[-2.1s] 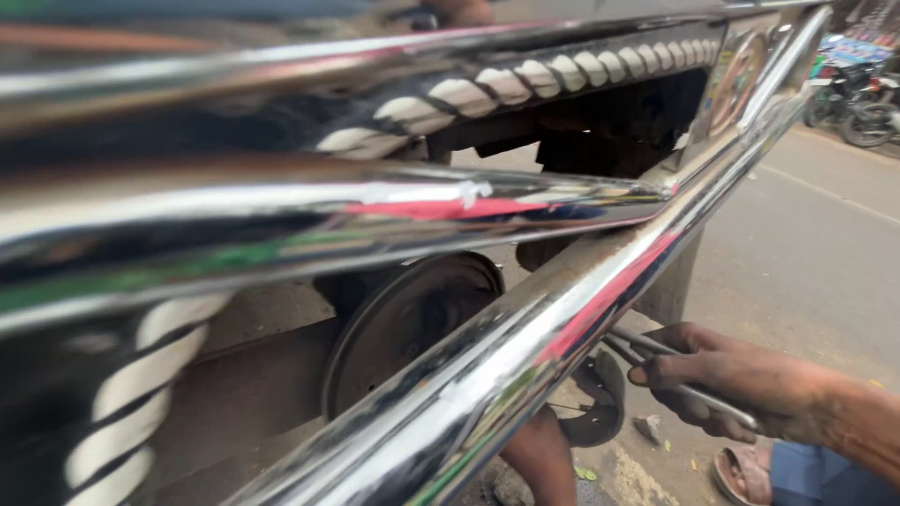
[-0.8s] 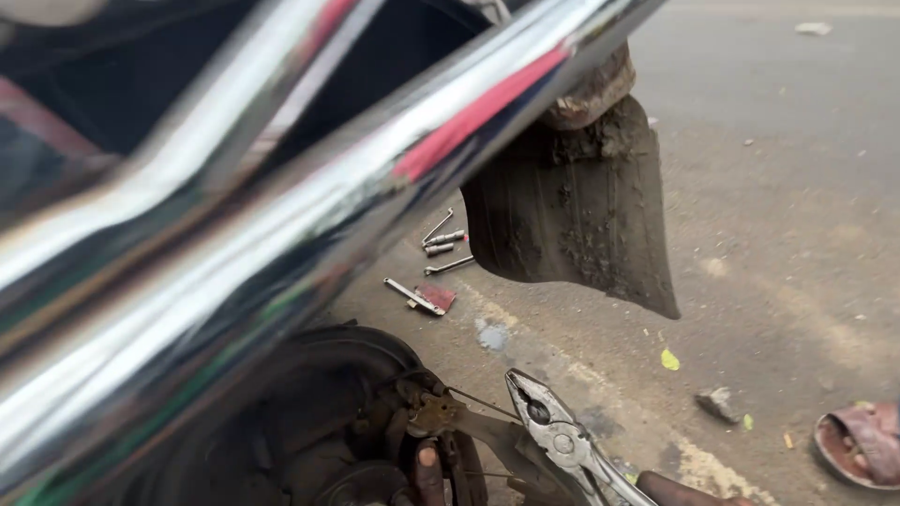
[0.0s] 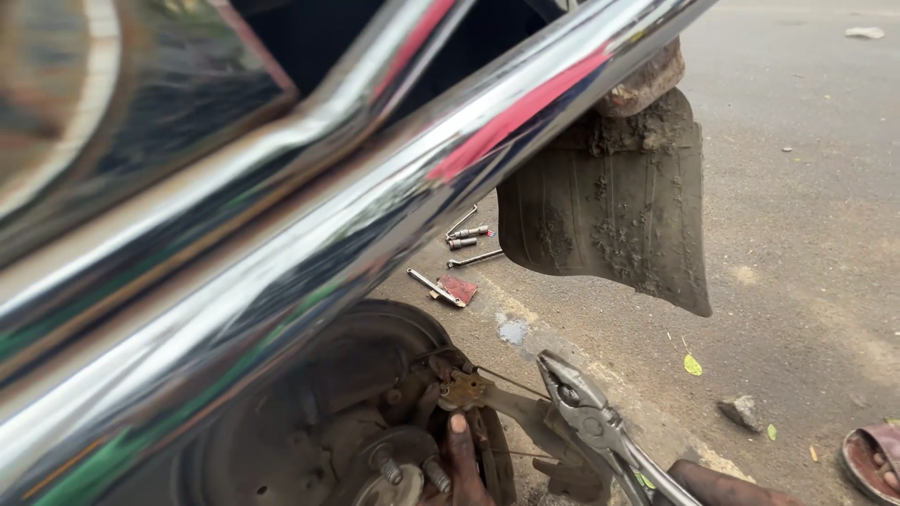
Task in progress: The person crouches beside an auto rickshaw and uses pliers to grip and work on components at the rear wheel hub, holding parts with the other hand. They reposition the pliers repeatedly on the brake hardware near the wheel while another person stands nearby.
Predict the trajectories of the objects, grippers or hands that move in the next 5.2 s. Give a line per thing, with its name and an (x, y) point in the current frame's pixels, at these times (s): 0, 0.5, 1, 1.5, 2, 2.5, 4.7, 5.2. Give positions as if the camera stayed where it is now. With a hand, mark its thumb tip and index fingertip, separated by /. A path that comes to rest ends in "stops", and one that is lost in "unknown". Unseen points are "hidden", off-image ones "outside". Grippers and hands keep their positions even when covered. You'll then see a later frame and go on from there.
steel combination pliers: hidden (515, 339) (463, 352) (445, 355) (458, 348) (547, 390) hidden hidden

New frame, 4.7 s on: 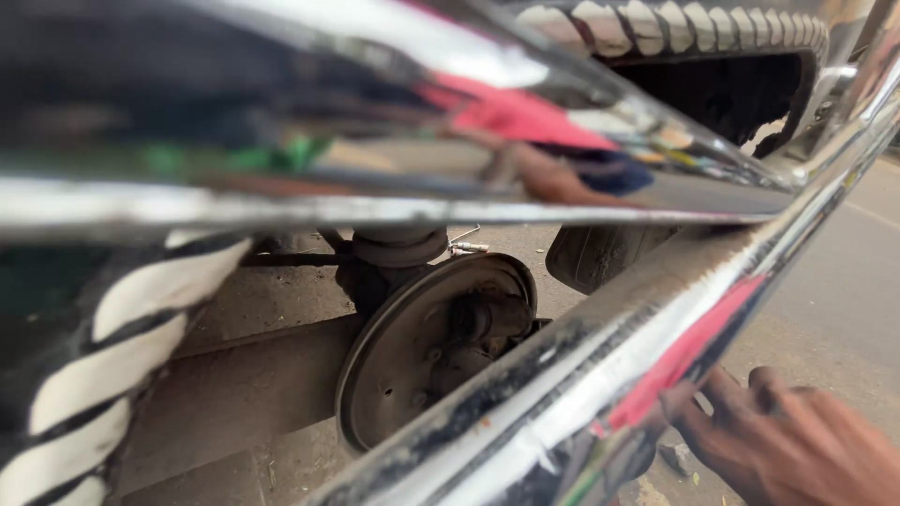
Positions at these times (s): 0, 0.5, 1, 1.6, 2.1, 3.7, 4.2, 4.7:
steel combination pliers: hidden hidden (680, 433) (626, 367) (613, 358) hidden (646, 431) (642, 408)

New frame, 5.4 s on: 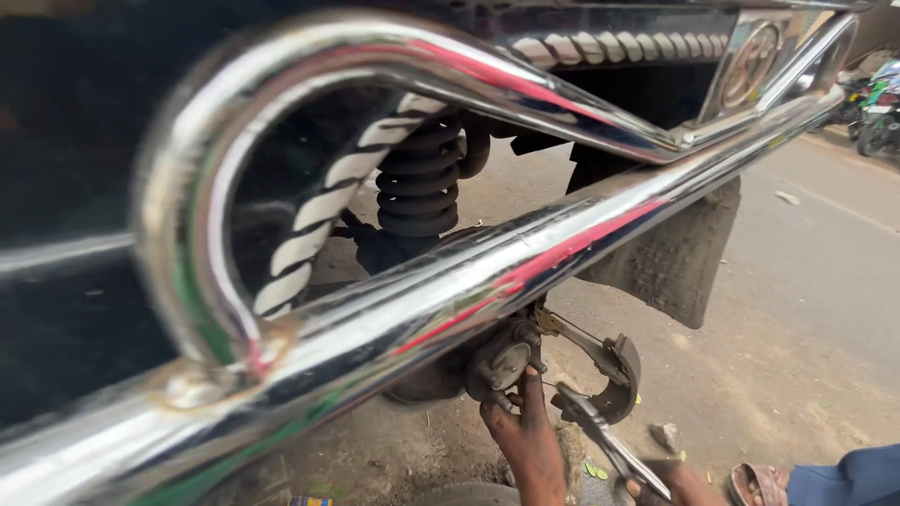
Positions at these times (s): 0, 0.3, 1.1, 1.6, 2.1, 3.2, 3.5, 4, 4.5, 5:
steel combination pliers: (607, 443) (609, 421) (604, 325) (594, 323) (625, 311) (632, 318) (632, 307) (635, 346) (623, 339) (604, 346)
left hand: (527, 376)/(505, 372) (533, 354)/(495, 355) (536, 340)/(530, 337) (538, 341)/(534, 340) (540, 336)/(538, 337) (543, 338)/(515, 334) (539, 341)/(505, 330) (541, 342)/(534, 340) (535, 334)/(528, 330) (542, 334)/(529, 326)
right hand: (621, 478)/(623, 467) (666, 480)/(623, 463) (697, 375)/(649, 343) (674, 374)/(635, 320) (654, 351)/(680, 359) (719, 346)/(667, 311) (703, 335)/(648, 316) (690, 366)/(648, 344) (570, 324)/(572, 317) (628, 338)/(630, 355)

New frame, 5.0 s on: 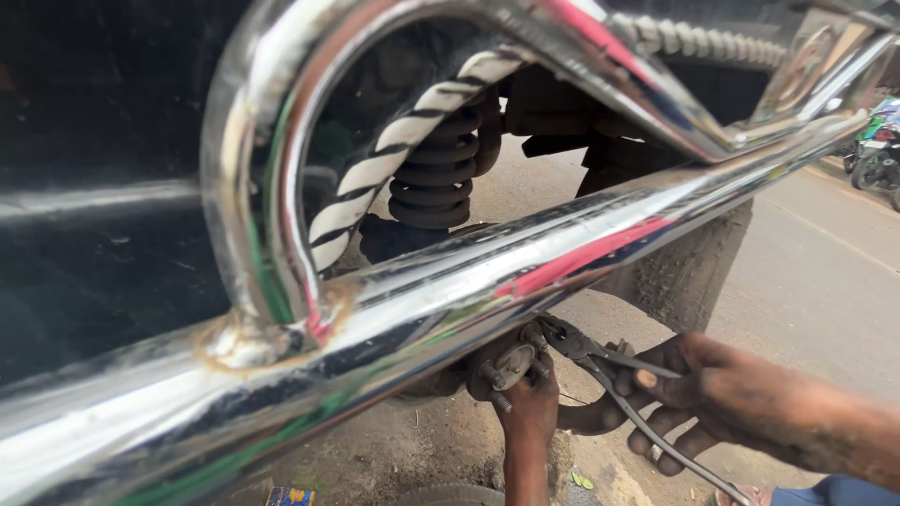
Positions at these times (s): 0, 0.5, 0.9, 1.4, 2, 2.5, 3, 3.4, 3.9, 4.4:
steel combination pliers: (612, 374) (604, 400) (635, 401) (649, 384) (645, 383) (649, 376) (640, 383) (633, 382) (626, 390) (603, 394)
left hand: (544, 351)/(532, 341) (563, 363)/(538, 356) (565, 356)/(530, 345) (548, 373)/(532, 358) (545, 357)/(537, 355) (521, 366)/(532, 356) (540, 358)/(529, 349) (545, 361)/(517, 351) (540, 359)/(518, 345) (540, 352)/(518, 345)
right hand: (640, 368)/(639, 386) (629, 435)/(635, 438) (688, 444)/(685, 404) (738, 413)/(689, 386) (709, 381)/(681, 372) (721, 386)/(690, 362) (695, 388)/(669, 373) (685, 394)/(670, 374) (670, 416)/(652, 390) (617, 429)/(625, 420)

